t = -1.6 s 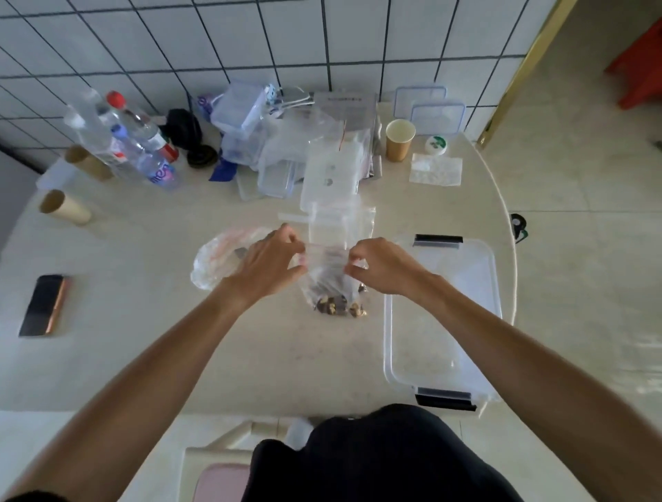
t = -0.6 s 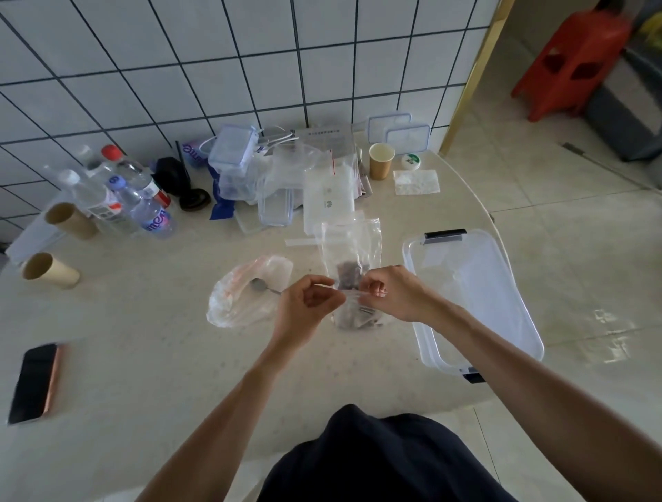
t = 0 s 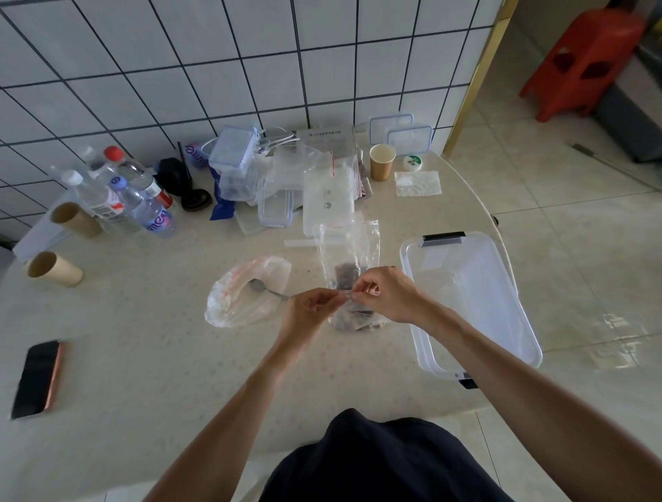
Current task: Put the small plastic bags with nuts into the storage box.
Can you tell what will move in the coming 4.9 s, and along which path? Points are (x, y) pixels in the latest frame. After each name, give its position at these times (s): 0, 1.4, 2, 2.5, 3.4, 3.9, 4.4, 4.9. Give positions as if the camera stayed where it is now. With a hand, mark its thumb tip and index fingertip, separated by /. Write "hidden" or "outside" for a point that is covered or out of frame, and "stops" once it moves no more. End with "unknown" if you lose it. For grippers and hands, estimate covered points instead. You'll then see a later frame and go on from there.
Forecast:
small zip bag of nuts: (357, 316) (354, 309) (345, 335) stops
small zip bag of nuts: (350, 254) (350, 254) (350, 254) (350, 273) (347, 292) (341, 299) (337, 299) (339, 293)
left hand: (345, 296)/(345, 295) (322, 296)/(326, 301) (292, 285)/(310, 301) (327, 247)/(320, 247) (331, 276)/(330, 274) (325, 273)/(327, 273) (324, 274)/(327, 274) (311, 274)/(315, 280)
right hand: (351, 296)/(354, 297) (374, 293)/(381, 296) (364, 283)/(367, 288) (360, 239)/(384, 235) (348, 280)/(353, 280) (331, 278)/(333, 279) (330, 278)/(330, 279) (349, 273)/(354, 274)

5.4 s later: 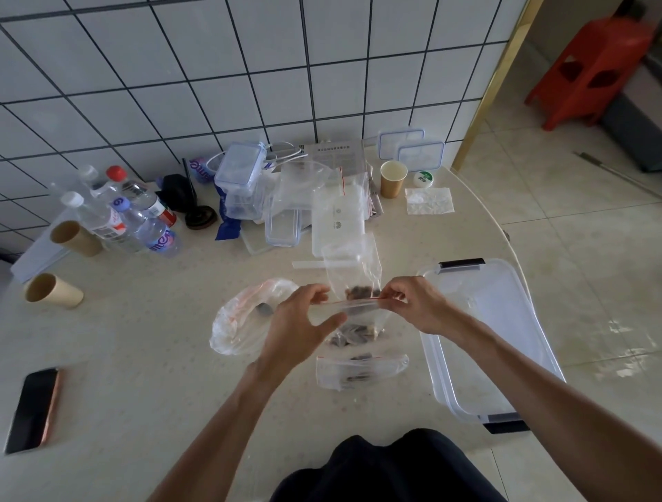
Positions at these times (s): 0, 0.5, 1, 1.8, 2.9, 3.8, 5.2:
small zip bag of nuts: (355, 326) (364, 331) (364, 333) (363, 344) (365, 334) stops
left hand: (344, 314)/(330, 293) (374, 310)/(373, 309) (376, 323)/(375, 314) (323, 326)/(331, 331) (341, 260)/(340, 265) (349, 274)/(350, 272) (331, 277)/(331, 281)
right hand: (379, 302)/(382, 304) (382, 307)/(385, 309) (380, 318)/(384, 317) (393, 329)/(396, 329) (369, 261)/(373, 260) (356, 272)/(357, 274) (370, 266)/(375, 273)

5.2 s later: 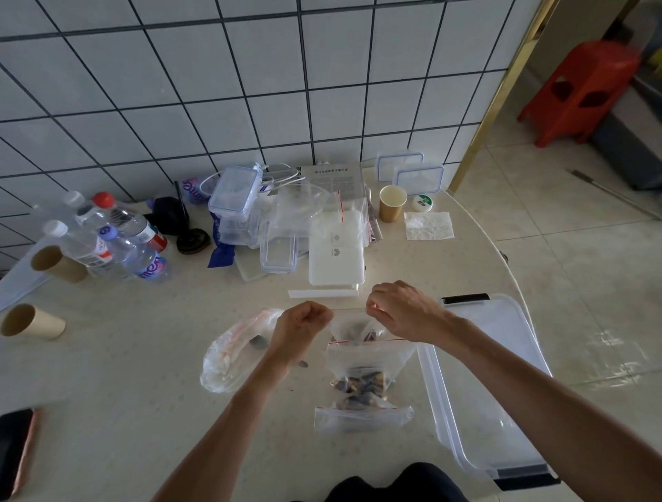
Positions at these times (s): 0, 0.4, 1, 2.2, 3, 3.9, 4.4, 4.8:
small zip bag of nuts: (362, 418) (362, 418) (362, 418) (360, 421) (475, 390) (493, 415) (495, 419) (488, 426)
small zip bag of nuts: (366, 373) (366, 373) (366, 373) (360, 394) (477, 377) (487, 399) (486, 394) (462, 407)
small zip bag of nuts: (357, 327) (361, 329) (368, 356) (361, 377) (490, 371) (485, 384) (476, 372) (447, 390)
clear storage box with black latches: (492, 385) (492, 385) (492, 385) (492, 385) (492, 385) (492, 385) (494, 382) (472, 395)
left hand: (330, 314)/(330, 317) (330, 319)/(332, 321) (358, 362)/(349, 331) (353, 397)/(349, 404) (466, 314)/(468, 321) (479, 348)/(466, 335) (473, 304)/(458, 295) (425, 324)/(413, 319)
right hand: (372, 303)/(377, 310) (393, 307)/(395, 311) (399, 336)/(400, 340) (383, 403)/(388, 405) (519, 319)/(513, 314) (504, 355)/(497, 334) (541, 431)/(545, 436) (528, 458)/(531, 461)

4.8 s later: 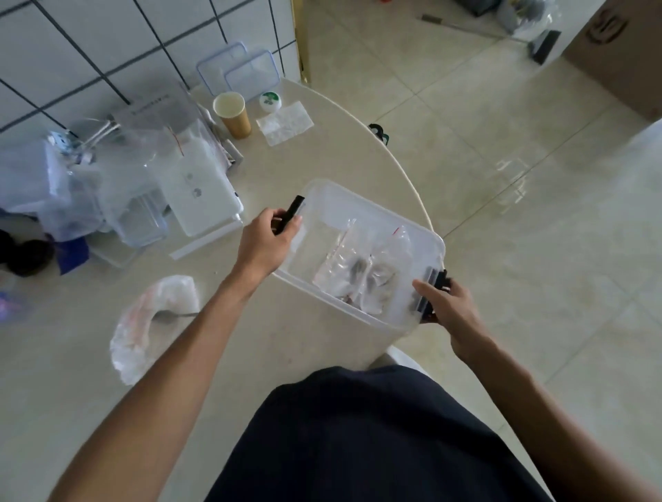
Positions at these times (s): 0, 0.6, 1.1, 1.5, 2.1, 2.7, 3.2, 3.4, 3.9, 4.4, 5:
small zip bag of nuts: (383, 274) (450, 308) outside outside outside outside outside outside outside outside hidden
small zip bag of nuts: (357, 271) (425, 301) (640, 292) outside outside outside outside outside outside outside hidden
small zip bag of nuts: (339, 264) (409, 295) (631, 278) outside outside outside outside outside outside outside hidden
clear storage box with black latches: (357, 257) (432, 292) outside outside outside outside outside outside outside outside hidden
left hand: (296, 217)/(288, 219) (359, 263)/(345, 259) (599, 232)/(582, 225) outside outside outside outside outside outside outside unknown
right hand: (415, 281)/(418, 281) (501, 305)/(503, 302) outside outside outside outside outside outside outside outside unknown

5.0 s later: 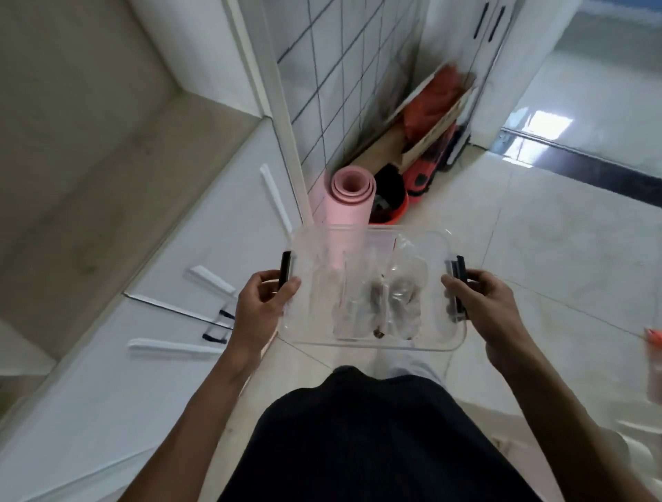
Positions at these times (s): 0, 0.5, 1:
small zip bag of nuts: (404, 290) (294, 156) (159, 96)
small zip bag of nuts: (373, 295) (274, 183) (142, 134)
small zip bag of nuts: (354, 295) (258, 199) (123, 144)
clear storage box with black latches: (372, 288) (266, 179) (134, 130)
left hand: (299, 278)/(287, 276) (196, 227)/(184, 254) (4, 149)/(37, 183)
right hand: (445, 276)/(448, 273) (300, 113)/(310, 122) (169, 62)/(179, 77)

